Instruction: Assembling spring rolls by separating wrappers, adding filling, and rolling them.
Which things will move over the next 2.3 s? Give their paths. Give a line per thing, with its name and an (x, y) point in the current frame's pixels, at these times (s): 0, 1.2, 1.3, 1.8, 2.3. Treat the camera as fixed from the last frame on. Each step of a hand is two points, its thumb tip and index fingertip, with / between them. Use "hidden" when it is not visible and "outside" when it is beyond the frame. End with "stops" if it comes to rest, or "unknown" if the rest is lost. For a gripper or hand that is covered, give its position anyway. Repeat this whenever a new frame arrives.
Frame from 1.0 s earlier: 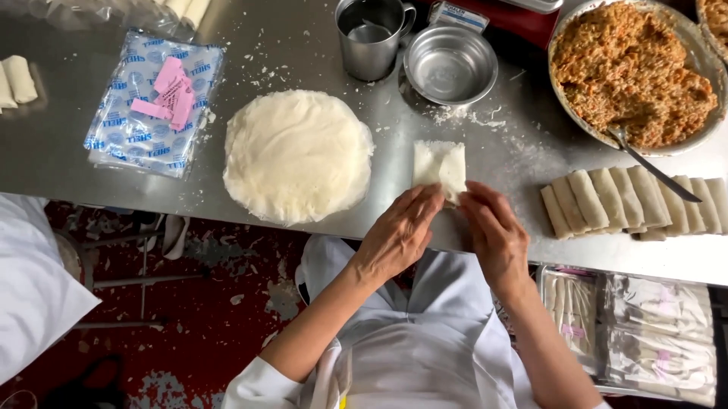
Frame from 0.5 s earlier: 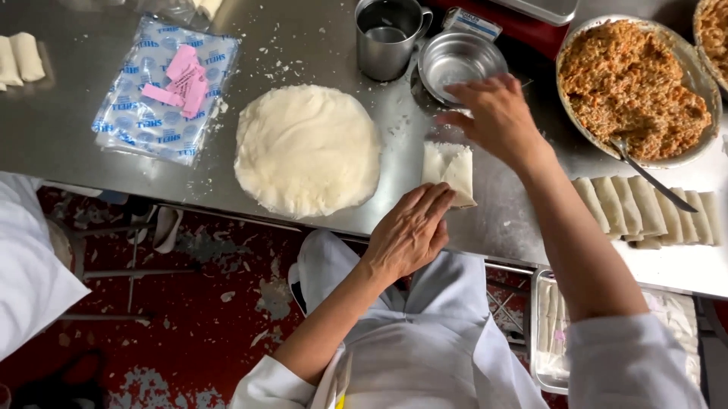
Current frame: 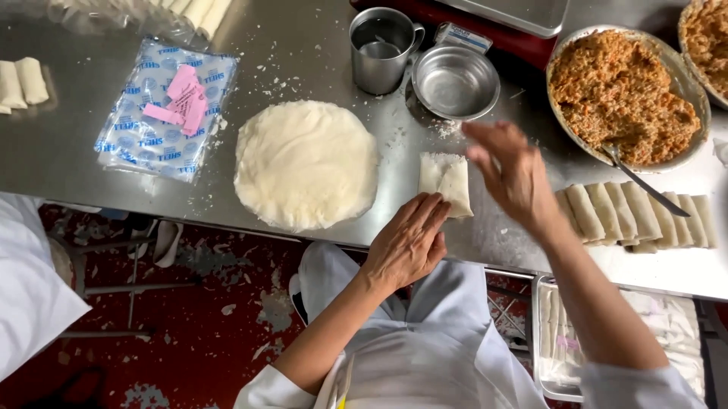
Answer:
left hand: (441, 235)/(449, 207) (426, 210)/(445, 179) (429, 204)/(439, 195) (422, 205)/(440, 183) (432, 161)/(440, 153)
right hand: (466, 156)/(461, 130) (449, 209)/(452, 197) (450, 198)/(456, 190) (457, 199)/(447, 188) (458, 165)/(458, 160)

